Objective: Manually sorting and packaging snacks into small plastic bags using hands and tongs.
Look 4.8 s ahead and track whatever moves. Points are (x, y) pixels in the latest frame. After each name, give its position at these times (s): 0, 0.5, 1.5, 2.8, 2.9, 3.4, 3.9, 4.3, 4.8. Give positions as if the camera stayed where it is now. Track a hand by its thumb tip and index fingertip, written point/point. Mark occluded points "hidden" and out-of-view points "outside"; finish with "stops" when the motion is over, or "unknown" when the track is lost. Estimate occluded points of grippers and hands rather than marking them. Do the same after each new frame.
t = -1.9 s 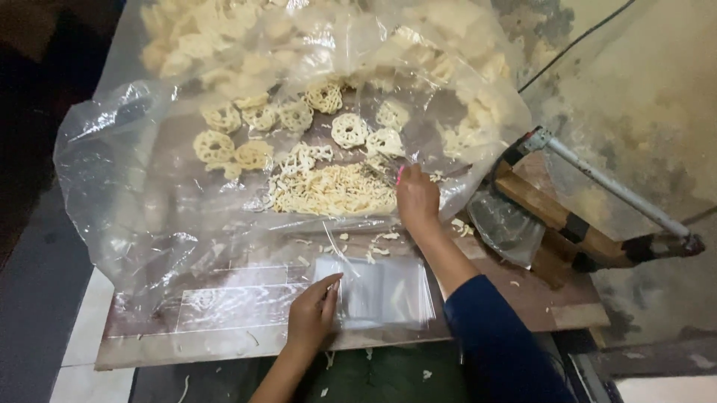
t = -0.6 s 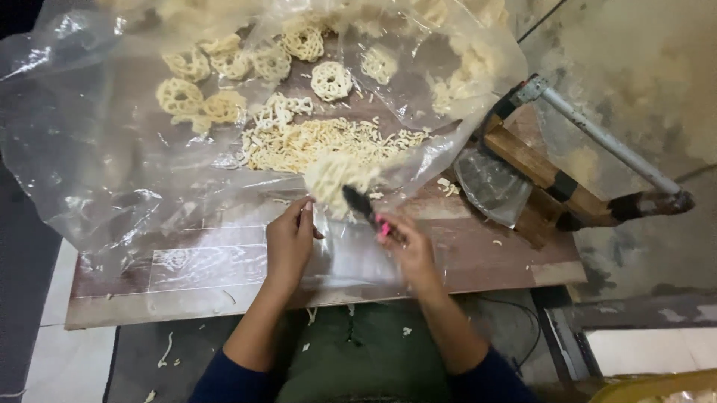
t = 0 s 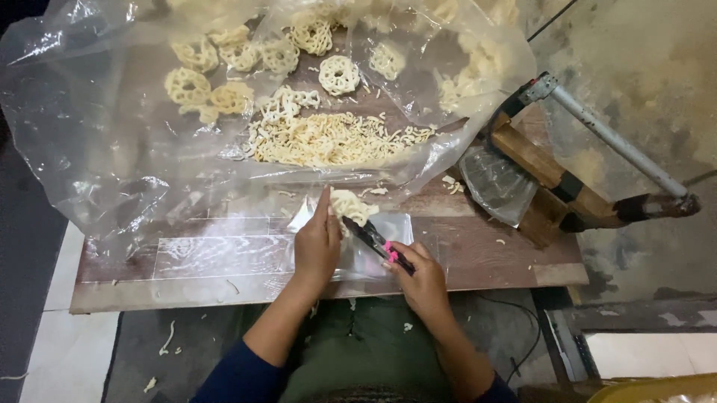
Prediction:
metal tongs with pink band: (379, 243) (393, 246) (403, 235) (433, 194) (437, 206) (431, 224) (427, 196) (411, 193) (365, 160)
small clear plastic bag: (334, 233) (337, 237) (336, 264) (328, 251) (327, 257) (338, 263) (348, 262) (340, 262) (331, 266)
round lattice cracker: (350, 208) (357, 219) (339, 263) (328, 248) (327, 254) (336, 261) (344, 279) (338, 281) (329, 288)
round lattice cracker: (338, 74) (338, 74) (338, 74) (377, 184) (382, 203) (379, 238) (363, 238) (350, 236) (334, 237)
left hand: (328, 213)/(328, 189) (343, 224)/(345, 194) (328, 279)/(338, 248) (323, 271)/(321, 231) (323, 272)/(325, 234) (339, 270)/(338, 238) (362, 259)/(352, 231) (348, 250)/(339, 225) (336, 248)/(326, 226)
right hand: (387, 268)/(389, 244) (411, 265)/(407, 243) (426, 236)/(411, 214) (453, 211)/(440, 199) (461, 217)/(446, 205) (453, 227)/(438, 219) (447, 218)/(436, 198) (428, 219)/(420, 192) (384, 180)/(387, 158)

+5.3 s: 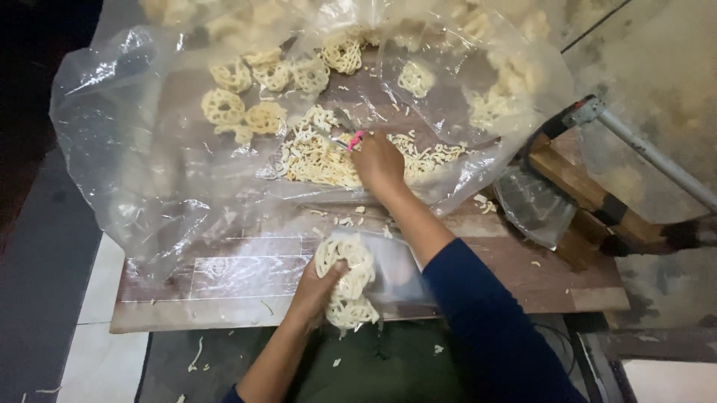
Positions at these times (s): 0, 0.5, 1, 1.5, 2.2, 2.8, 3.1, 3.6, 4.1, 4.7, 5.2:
metal tongs with pink band: (343, 135) (383, 145) (453, 217) (448, 257) (459, 231) (414, 235) (402, 206) (429, 164) (428, 209) (424, 214) (414, 203)
small clear plastic bag: (348, 287) (350, 286) (342, 286) (359, 287) (365, 273) (360, 265) (346, 253) (342, 256) (338, 255) (341, 260) (338, 252)
round lattice cracker: (351, 312) (350, 309) (329, 306) (344, 313) (356, 305) (349, 294) (338, 282) (332, 284) (324, 284) hidden hidden
round lattice cracker: (345, 263) (351, 266) (355, 270) (369, 284) (374, 273) (369, 264) (350, 258) (345, 259) (341, 262) hidden hidden
broken lattice cracker: (315, 122) (341, 127) (391, 223) (391, 256) (385, 227) (373, 226) (358, 224) (353, 229) (352, 231) hidden hidden
small cracker fragment: hidden hidden hidden hidden hidden hidden hidden (400, 129) (370, 206) (362, 218) (355, 204)
left hand: (341, 261)/(338, 250) (335, 252)/(341, 237) (346, 259)/(348, 241) (371, 270)/(365, 249) (376, 251)/(365, 242) (367, 241)/(357, 229) (348, 223)/(339, 215) (352, 225)/(337, 212) (355, 230)/(342, 217) (362, 238)/(353, 225) (358, 216)/(342, 209)
right hand: (353, 158)/(364, 142) (401, 163)/(400, 151) (479, 222)/(465, 211) (470, 254)/(453, 239) (461, 249)/(462, 227) (431, 248)/(420, 242) (421, 216)/(415, 217) (443, 187)/(444, 163) (445, 217)/(434, 202) (450, 216)/(435, 208) (436, 211)/(429, 198)

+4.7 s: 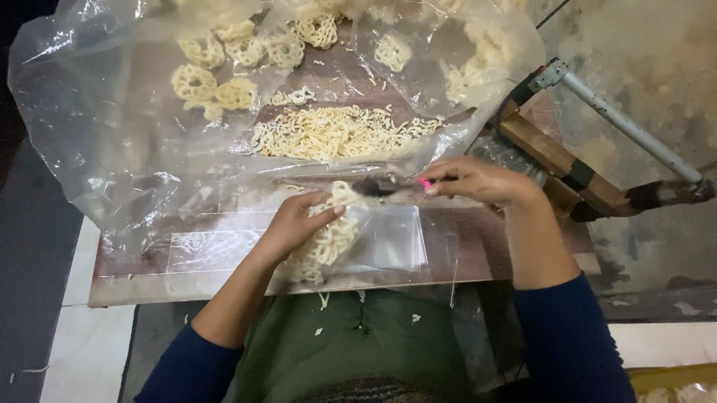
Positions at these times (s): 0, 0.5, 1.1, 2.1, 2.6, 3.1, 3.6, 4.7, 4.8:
metal tongs with pink band: (401, 186) (390, 175) (393, 156) (449, 181) (479, 205) (517, 236) stops
small clear plastic bag: (322, 237) (320, 230) (326, 225) (353, 225) (403, 250) (432, 253) (453, 241) (493, 216) (495, 221)
small cracker fragment: (343, 195) (335, 180) (331, 180) (364, 192) hidden hidden hidden hidden hidden
left hand: (342, 214)/(334, 203) (338, 192)/(323, 187) (338, 190)/(328, 178) (354, 211)/(349, 185) (414, 240)/(409, 209) (437, 219)/(442, 210) (463, 204)/(460, 211) (493, 185)/(497, 175) (493, 182)/(499, 164)
right hand: (430, 191)/(416, 184) (417, 186)/(409, 173) (416, 166)/(408, 156) (457, 212)/(465, 182) (441, 239)/(458, 199) (458, 213)/(447, 211) (483, 201)/(474, 207) (545, 197)/(551, 197) (546, 196)/(551, 190)

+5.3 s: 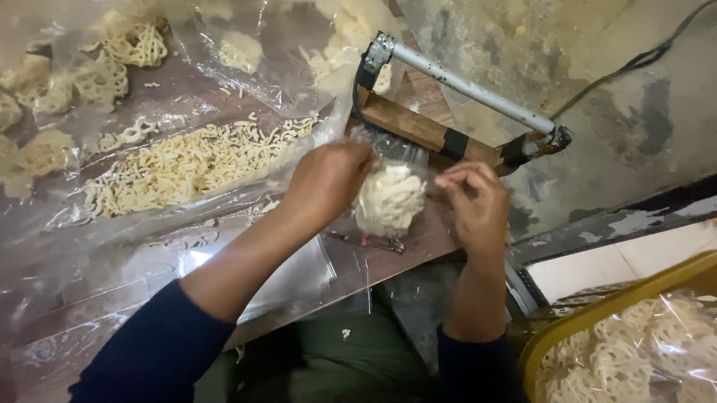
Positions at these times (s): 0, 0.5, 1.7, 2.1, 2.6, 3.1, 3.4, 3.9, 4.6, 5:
small clear plastic bag: (390, 199) (421, 153) (354, 209) (321, 252) (310, 282) (343, 281) (484, 306) (680, 379) hidden hidden
left hand: (370, 166)/(377, 155) (415, 90)/(414, 87) (325, 183)/(323, 180) (297, 252)/(274, 199) (287, 295)/(302, 266) (310, 262)/(323, 249) (355, 292)/(380, 255) (401, 316)/(416, 286) (272, 310)/(273, 270) (254, 301)/(265, 293)
right hand: (437, 178)/(438, 175) (491, 121)/(483, 126) (398, 179)/(391, 189) (319, 267)/(352, 220) (332, 300)/(337, 260) (338, 310)/(371, 261) (469, 335)/(537, 318) (642, 383)/(711, 394) (321, 307)/(317, 278) (283, 290)/(277, 286)

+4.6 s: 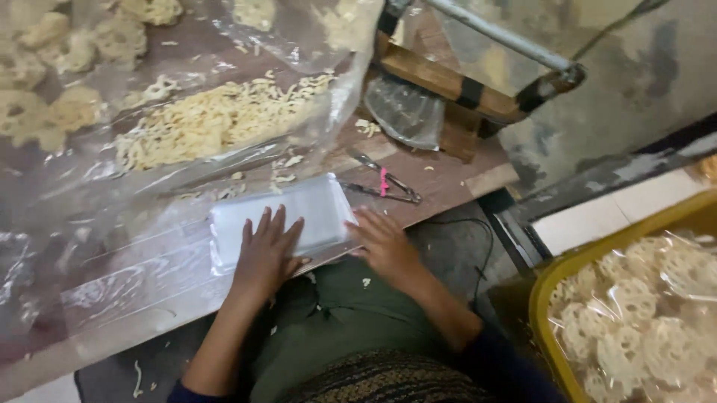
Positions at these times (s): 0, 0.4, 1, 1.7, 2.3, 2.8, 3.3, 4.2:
metal tongs with pink band: (382, 181) (382, 181) (382, 181) (382, 181) (382, 181) (389, 194) (259, 70) outside
small clear plastic bag: (282, 222) (282, 222) (272, 227) (292, 236) (297, 230) (274, 234) (282, 234) (298, 229)
left hand: (304, 260)/(303, 222) (287, 251)/(296, 243) (283, 252)/(286, 248) (230, 228)/(244, 250) (295, 257)/(307, 233) (219, 243)/(224, 232) (231, 244)/(240, 238) (274, 258)/(277, 253)
right hand: (351, 253)/(346, 226) (313, 241)/(308, 237) (314, 234)/(307, 234) (329, 201)/(332, 196) (317, 233)/(315, 212) (391, 213)/(397, 183) (258, 87)/(256, 53) outside

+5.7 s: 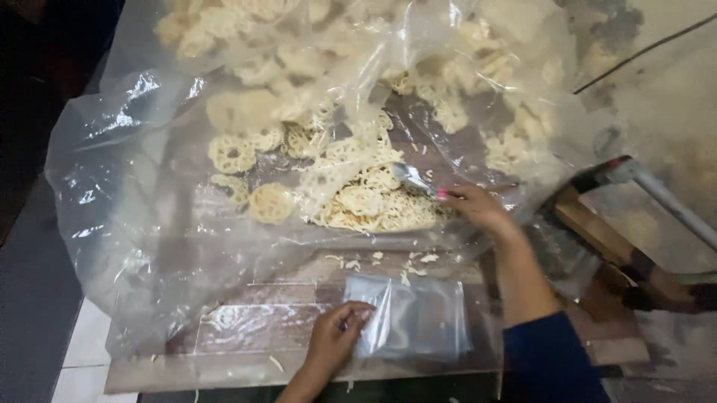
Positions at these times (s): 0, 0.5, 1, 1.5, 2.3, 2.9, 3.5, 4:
metal tongs with pink band: (426, 186) (476, 220) (498, 314) (476, 350) (442, 339) (443, 335) (441, 321) (460, 298)
small clear plastic bag: (398, 319) (381, 326) (367, 322) (372, 330) (362, 321) (358, 327) (341, 318) (321, 321)
clump of lattice crackers: (370, 162) (424, 191) (434, 269) (415, 310) (400, 311) (402, 313) (404, 299) (433, 270)
left hand: (365, 320)/(373, 311) (344, 320)/(353, 302) (351, 287)/(351, 270) (366, 283)/(368, 260) (373, 300)/(371, 273) (372, 305)/(369, 277) (373, 305)/(364, 270) (366, 296)/(363, 264)
right hand: (442, 199)/(441, 196) (486, 238)/(485, 225) (508, 343)/(503, 319) (488, 373)/(483, 347) (458, 362)/(448, 346) (460, 360)/(451, 340) (454, 347)/(450, 328) (471, 322)/(472, 302)

